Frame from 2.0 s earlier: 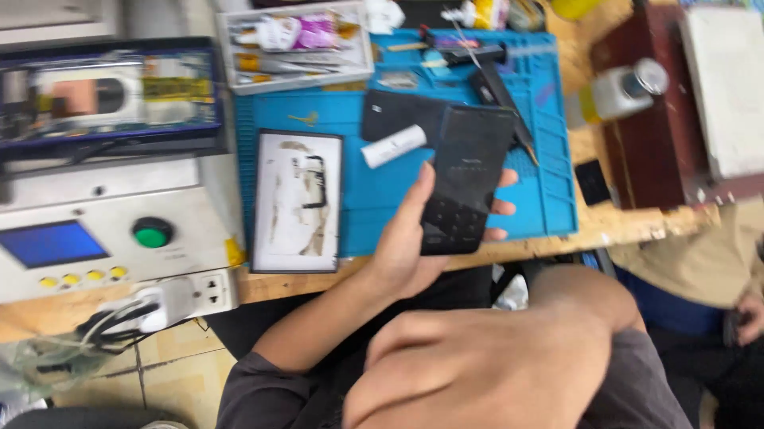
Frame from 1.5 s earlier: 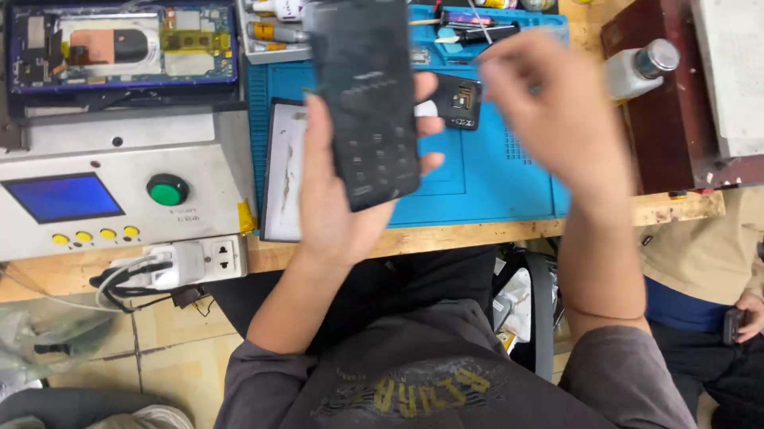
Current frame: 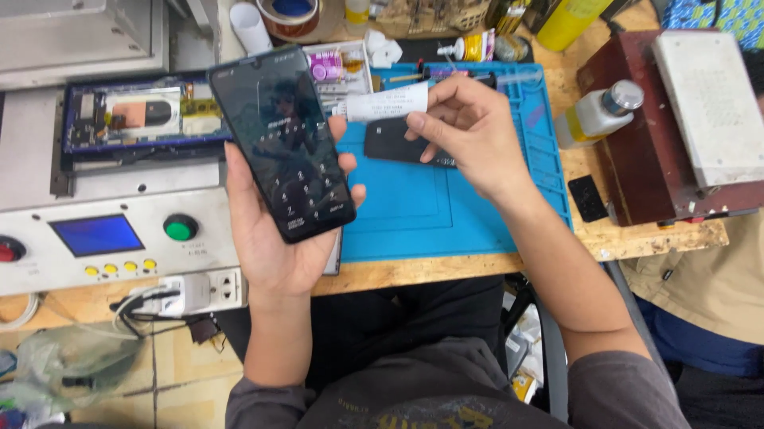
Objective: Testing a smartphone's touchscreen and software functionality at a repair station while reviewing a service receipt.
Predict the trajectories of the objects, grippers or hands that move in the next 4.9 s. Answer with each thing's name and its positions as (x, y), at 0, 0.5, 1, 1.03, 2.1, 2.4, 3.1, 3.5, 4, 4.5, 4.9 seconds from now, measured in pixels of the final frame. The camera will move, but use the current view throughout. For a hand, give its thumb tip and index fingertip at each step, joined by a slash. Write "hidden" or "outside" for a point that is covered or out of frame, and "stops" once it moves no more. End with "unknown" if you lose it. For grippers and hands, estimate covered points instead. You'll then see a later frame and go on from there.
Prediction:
blue smartphone: (283, 143) (276, 145) (282, 144) (281, 144) (299, 151) (334, 157) (347, 163) (343, 162) (343, 166) (310, 152) (261, 151)
rolled white paper receipt: (387, 102) (396, 129) (398, 134) (398, 134) (393, 174) (395, 191) (395, 191) (395, 191) (395, 191) (395, 191) (392, 182)
left hand: (231, 150)/(314, 109) (226, 154)/(311, 112) (233, 153)/(315, 113) (233, 154)/(315, 113) (247, 160)/(333, 117) (281, 163)/(365, 122) (296, 169)/(385, 140) (290, 169)/(380, 132) (291, 170)/(390, 144) (258, 165)/(346, 123) (211, 176)/(298, 118)
right hand: (407, 120)/(413, 111) (423, 103)/(427, 110) (422, 107)/(428, 118) (422, 108)/(428, 119) (405, 158)/(420, 170) (454, 200)/(456, 190) (372, 301)/(362, 215) (380, 317)/(374, 231) (348, 297)/(342, 206) (458, 188)/(453, 187) (414, 172)/(424, 176)

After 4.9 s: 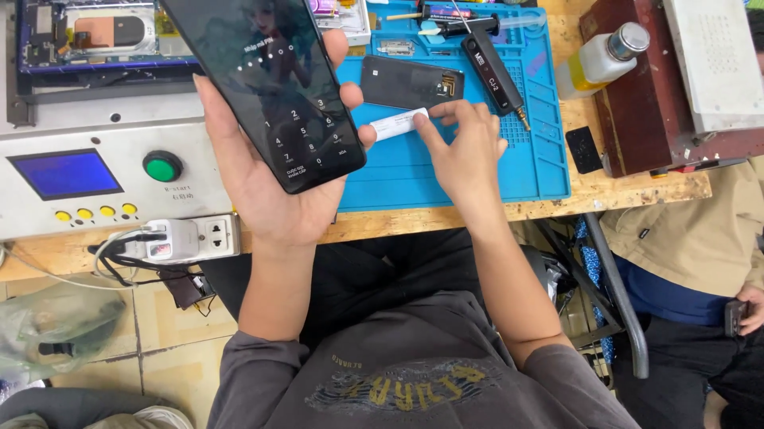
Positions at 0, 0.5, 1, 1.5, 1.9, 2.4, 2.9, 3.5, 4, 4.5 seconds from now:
blue smartphone: (265, 66) (272, 66) (261, 67) (270, 65) (314, 74) (350, 81) (359, 85) (383, 104) (387, 170) (381, 163)
rolled white paper receipt: (398, 124) (406, 155) (411, 169) (415, 167) (426, 113) (436, 102) stops
left hand: (208, 90)/(306, 30) (214, 91)/(318, 33) (208, 92)/(318, 34) (217, 89)/(330, 38) (249, 82)/(353, 31) (292, 85)/(391, 44) (296, 86)/(404, 56) (337, 105)/(419, 73) (357, 179)/(410, 143) (349, 168)/(405, 143)
right hand: (419, 115)/(429, 122) (440, 139)/(436, 145) (442, 169)/(441, 148) (450, 168)/(451, 156) (438, 122)/(461, 94) (399, 224)/(398, 164) (385, 211)/(381, 144) (538, 147)/(525, 108) (517, 211)/(478, 153) (466, 226)/(429, 155)

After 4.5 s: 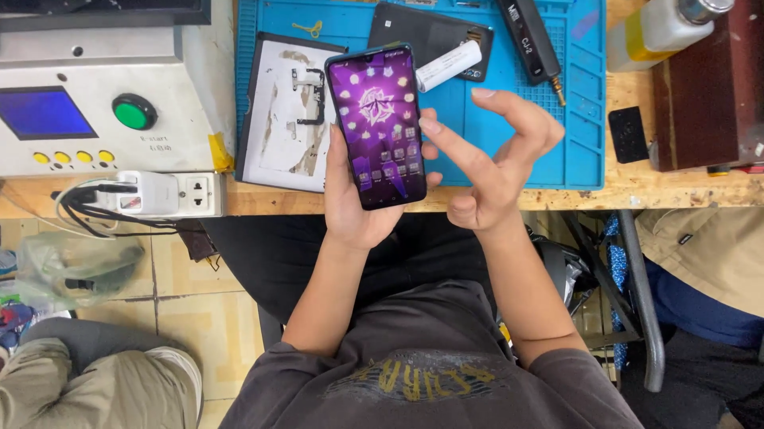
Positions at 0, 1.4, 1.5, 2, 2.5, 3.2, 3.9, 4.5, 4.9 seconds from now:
right hand: (459, 208)/(428, 119) (431, 208)/(408, 124) (423, 210)/(398, 127) (441, 205)/(420, 124) (429, 201)/(403, 121) (443, 196)/(419, 118) (438, 199)/(413, 119) (444, 202)/(420, 122) (423, 192)/(402, 118)

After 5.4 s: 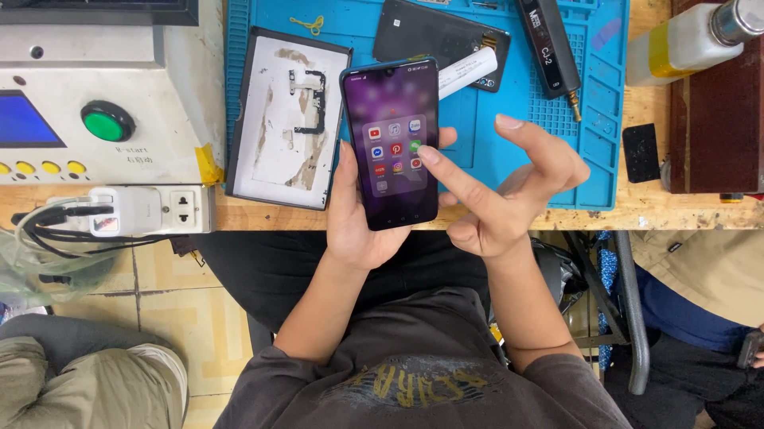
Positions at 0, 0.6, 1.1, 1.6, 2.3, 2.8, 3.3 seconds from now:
right hand: (453, 243)/(428, 145) (447, 222)/(429, 135) (450, 316)/(429, 236) (417, 303)/(398, 230) (431, 227)/(419, 131) (480, 295)/(438, 278) (462, 264)/(440, 230)

